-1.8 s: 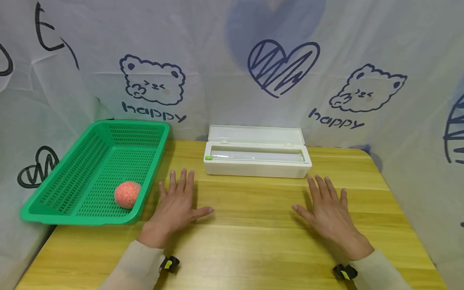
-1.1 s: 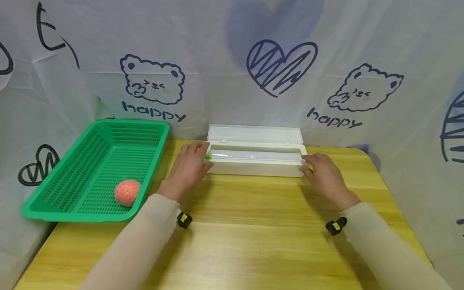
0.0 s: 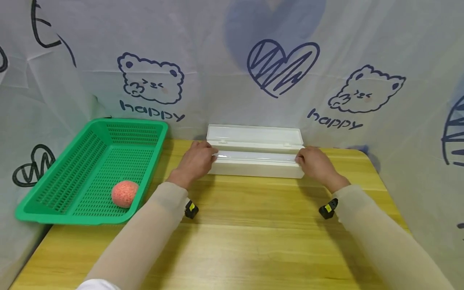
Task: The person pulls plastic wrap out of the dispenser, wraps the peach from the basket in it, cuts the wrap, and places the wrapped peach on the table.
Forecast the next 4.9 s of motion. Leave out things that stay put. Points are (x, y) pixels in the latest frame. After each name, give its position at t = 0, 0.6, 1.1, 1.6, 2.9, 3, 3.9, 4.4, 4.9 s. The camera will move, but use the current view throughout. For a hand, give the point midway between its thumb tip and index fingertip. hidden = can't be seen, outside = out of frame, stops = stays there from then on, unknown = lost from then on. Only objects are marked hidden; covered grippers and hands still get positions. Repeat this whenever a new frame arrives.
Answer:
clear plastic wrap sheet: (255, 157) (256, 153) (256, 152) (257, 149) (261, 146) (261, 146) (265, 142) (271, 145) (276, 157)
left hand: (216, 155) (216, 155) (214, 155) (214, 143) (217, 127) (216, 126) (209, 128) (206, 138) (199, 161)
right hand: (293, 159) (295, 148) (295, 146) (297, 143) (312, 133) (310, 134) (339, 124) (362, 127) (388, 143)

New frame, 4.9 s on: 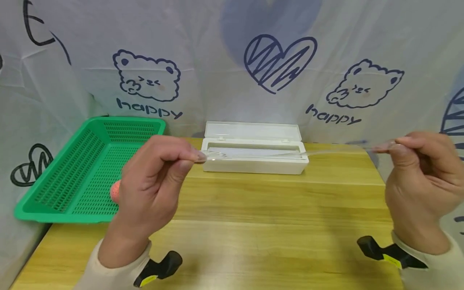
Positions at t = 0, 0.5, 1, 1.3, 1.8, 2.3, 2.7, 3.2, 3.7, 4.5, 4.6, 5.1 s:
clear plastic wrap sheet: (272, 155) (262, 205) (259, 231) (258, 232) (257, 232) (257, 231) (256, 229) stops
left hand: (195, 160) (190, 253) (197, 286) (193, 289) outside outside (209, 278) (213, 252) (213, 252) (204, 219) (196, 209) (138, 174)
right hand: (384, 140) (349, 244) outside outside outside (298, 271) (282, 261) (280, 259) (279, 249) (276, 241) (275, 239) (273, 235)

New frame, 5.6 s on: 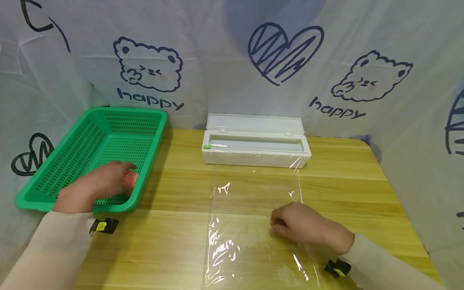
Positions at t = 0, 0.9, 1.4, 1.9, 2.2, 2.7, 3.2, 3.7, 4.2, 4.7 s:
pink and cream peach: (129, 181) (127, 177) (123, 170) (132, 154) (156, 157) (207, 181) (245, 210) (258, 238) (259, 250) (262, 250)
left hand: (136, 176) (131, 173) (126, 166) (135, 153) (158, 157) (208, 180) (242, 207) (222, 247) (207, 279) (213, 265)
right hand: (271, 224) (267, 221) (268, 221) (268, 218) (266, 216) (258, 204) (243, 201) (253, 232) (256, 246) (256, 247)

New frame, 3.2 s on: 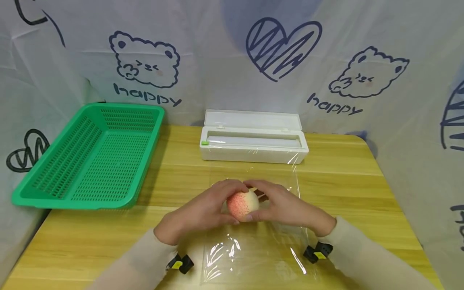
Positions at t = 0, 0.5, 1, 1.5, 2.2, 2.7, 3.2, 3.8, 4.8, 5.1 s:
clear plastic wrap sheet: (253, 227) (253, 227) (254, 207) (255, 205) (255, 204) (256, 199) (251, 192) (254, 192) (257, 198) (257, 188)
pink and cream peach: (243, 205) (256, 233) (257, 245) (260, 245) (259, 246) (256, 239) (254, 233) (255, 230) (256, 224) (254, 222)
left hand: (240, 203) (220, 243) (206, 274) (211, 260) (213, 245) (207, 241) (237, 231) (251, 226) (256, 213) (256, 211)
right hand: (241, 197) (251, 228) (254, 241) (254, 243) (255, 245) (249, 231) (245, 227) (264, 225) (301, 198) (259, 214)

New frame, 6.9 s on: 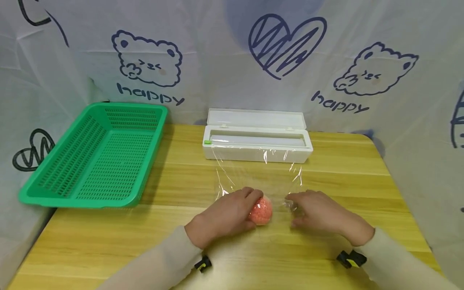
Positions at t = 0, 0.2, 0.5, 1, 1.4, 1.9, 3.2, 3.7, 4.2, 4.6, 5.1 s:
clear plastic wrap sheet: (260, 185) (264, 184) (261, 178) (260, 175) (258, 176) (258, 168) (258, 168) (260, 165) (261, 164) (262, 165) (258, 162)
pink and cream peach: (259, 210) (260, 207) (258, 204) (256, 198) (255, 196) (259, 193) (256, 179) (257, 175) (259, 173) (260, 172) (257, 166)
left hand: (256, 206) (257, 203) (256, 199) (254, 192) (243, 183) (254, 195) (252, 172) (249, 178) (251, 174) (254, 169) (254, 163)
right hand: (283, 207) (284, 200) (260, 204) (254, 194) (252, 191) (254, 186) (257, 177) (258, 172) (258, 168) (258, 168) (256, 165)

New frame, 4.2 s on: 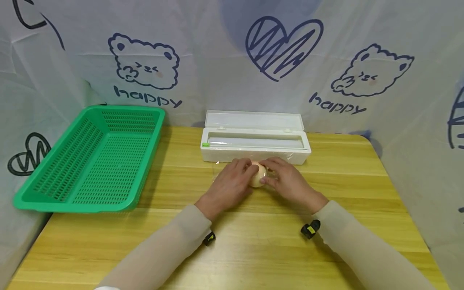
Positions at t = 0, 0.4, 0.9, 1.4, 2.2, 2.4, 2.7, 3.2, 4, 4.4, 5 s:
clear plastic wrap sheet: (258, 167) (260, 167) (256, 164) (247, 166) (237, 168) (237, 168) (238, 168) (229, 166) stops
pink and cream peach: (257, 175) (258, 174) (255, 168) (253, 168) (250, 168) (251, 169) (251, 168) (244, 169) stops
small green slide cutter: (206, 144) (206, 144) (206, 144) (206, 144) (206, 144) (206, 144) (206, 144) (206, 144) (206, 145) (206, 146) (224, 146)
left hand: (250, 176) (253, 171) (252, 165) (236, 161) (213, 165) (211, 162) (205, 152) (209, 142) stops
right hand: (256, 170) (257, 170) (255, 166) (255, 165) (253, 167) (253, 167) (253, 166) (244, 151) (203, 143) (204, 145) (222, 147)

